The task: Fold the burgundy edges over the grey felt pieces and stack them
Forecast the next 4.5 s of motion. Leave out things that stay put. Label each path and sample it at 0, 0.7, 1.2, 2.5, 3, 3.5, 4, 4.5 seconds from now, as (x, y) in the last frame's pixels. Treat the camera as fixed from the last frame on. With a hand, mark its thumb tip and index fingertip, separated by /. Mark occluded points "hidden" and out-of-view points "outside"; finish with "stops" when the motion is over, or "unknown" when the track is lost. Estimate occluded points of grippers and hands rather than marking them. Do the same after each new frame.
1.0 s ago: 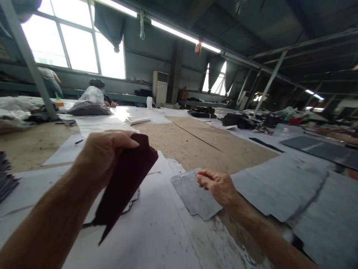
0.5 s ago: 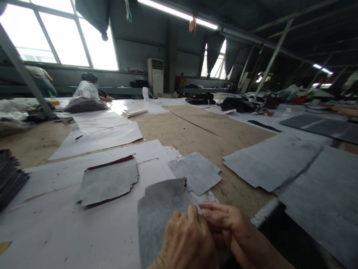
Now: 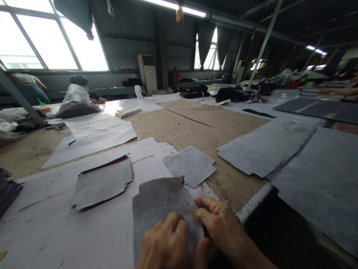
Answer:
grey felt piece with burgundy backing: (162, 215) (157, 248) (143, 251) (132, 268) (132, 268) (130, 264) (135, 258) (131, 260)
left hand: (187, 222)/(184, 221) (139, 202)/(140, 210) (117, 215)/(112, 229) (120, 221)/(125, 217) (118, 219)/(123, 222) (111, 214)/(113, 219) (96, 209)/(94, 208) (117, 214)/(121, 196)
right hand: (193, 211)/(193, 217) (177, 221)/(176, 222) (169, 183)/(170, 192) (136, 212)/(129, 218) (135, 213)/(133, 220) (140, 209)/(139, 216) (140, 208)/(137, 213) (141, 207)/(138, 210)

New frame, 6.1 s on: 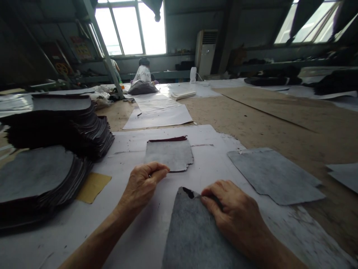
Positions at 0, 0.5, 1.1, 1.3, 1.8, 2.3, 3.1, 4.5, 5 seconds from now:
grey felt piece with burgundy backing: (200, 241) (200, 240) (203, 242) (203, 244) (202, 246) (198, 230) (199, 202) hidden hidden
left hand: (169, 171)/(170, 172) (162, 174)/(157, 185) (178, 182)/(174, 184) (172, 171)/(167, 186) (177, 181)/(174, 163) (183, 200)/(191, 189) (185, 205)/(192, 194) unknown
right hand: (207, 197)/(204, 199) (207, 196)/(204, 198) (207, 197)/(205, 199) (207, 197)/(205, 199) (206, 197)/(204, 199) (207, 199)/(204, 198) (180, 166)/(179, 165) (193, 164)/(194, 165) (194, 154)/(192, 157)

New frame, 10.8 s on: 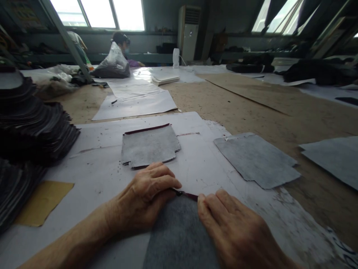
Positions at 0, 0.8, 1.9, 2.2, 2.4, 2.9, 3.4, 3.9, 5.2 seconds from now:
grey felt piece with burgundy backing: (185, 239) (185, 240) (180, 238) (180, 237) (180, 236) (185, 235) (182, 233) (179, 231) (190, 267)
left hand: (173, 188)/(185, 188) (165, 195)/(178, 199) (163, 188)/(170, 195) (157, 192)/(166, 199) (157, 194)/(166, 202) (161, 218)/(172, 216) (162, 226)/(169, 218) (160, 222)/(167, 221) (158, 210)/(161, 189)
right hand: (216, 214)/(198, 209) (208, 211)/(185, 193) (197, 208)/(177, 201) (195, 209)/(173, 196) (194, 208)/(170, 195) (195, 206)/(174, 188) (192, 200)/(170, 189) (187, 203)/(161, 190) (190, 203)/(190, 207)

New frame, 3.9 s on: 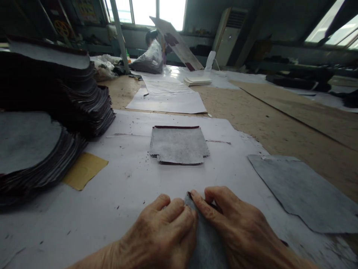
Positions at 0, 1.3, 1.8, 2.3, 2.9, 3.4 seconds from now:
grey felt piece with burgundy backing: (210, 245) outside outside outside (195, 264) (206, 257)
left hand: (190, 227)/(193, 228) (190, 214)/(194, 193) (188, 210)/(185, 223) (188, 197)/(178, 213) (185, 201)/(180, 212) (178, 198)/(175, 198)
right hand: (218, 217)/(191, 194) (222, 218)/(223, 223) (197, 216)/(207, 238) (204, 220)/(203, 228) (229, 218)/(237, 237) (235, 212)/(242, 228)

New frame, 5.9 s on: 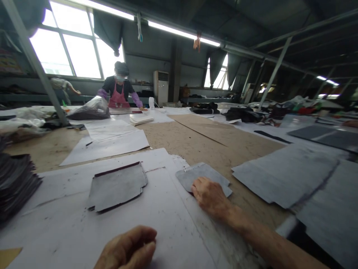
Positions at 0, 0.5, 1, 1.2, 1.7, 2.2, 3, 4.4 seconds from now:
grey felt piece with burgundy backing: (202, 179) (196, 198) outside outside hidden outside outside outside
right hand: (193, 189)/(194, 192) (190, 213)/(188, 221) unknown

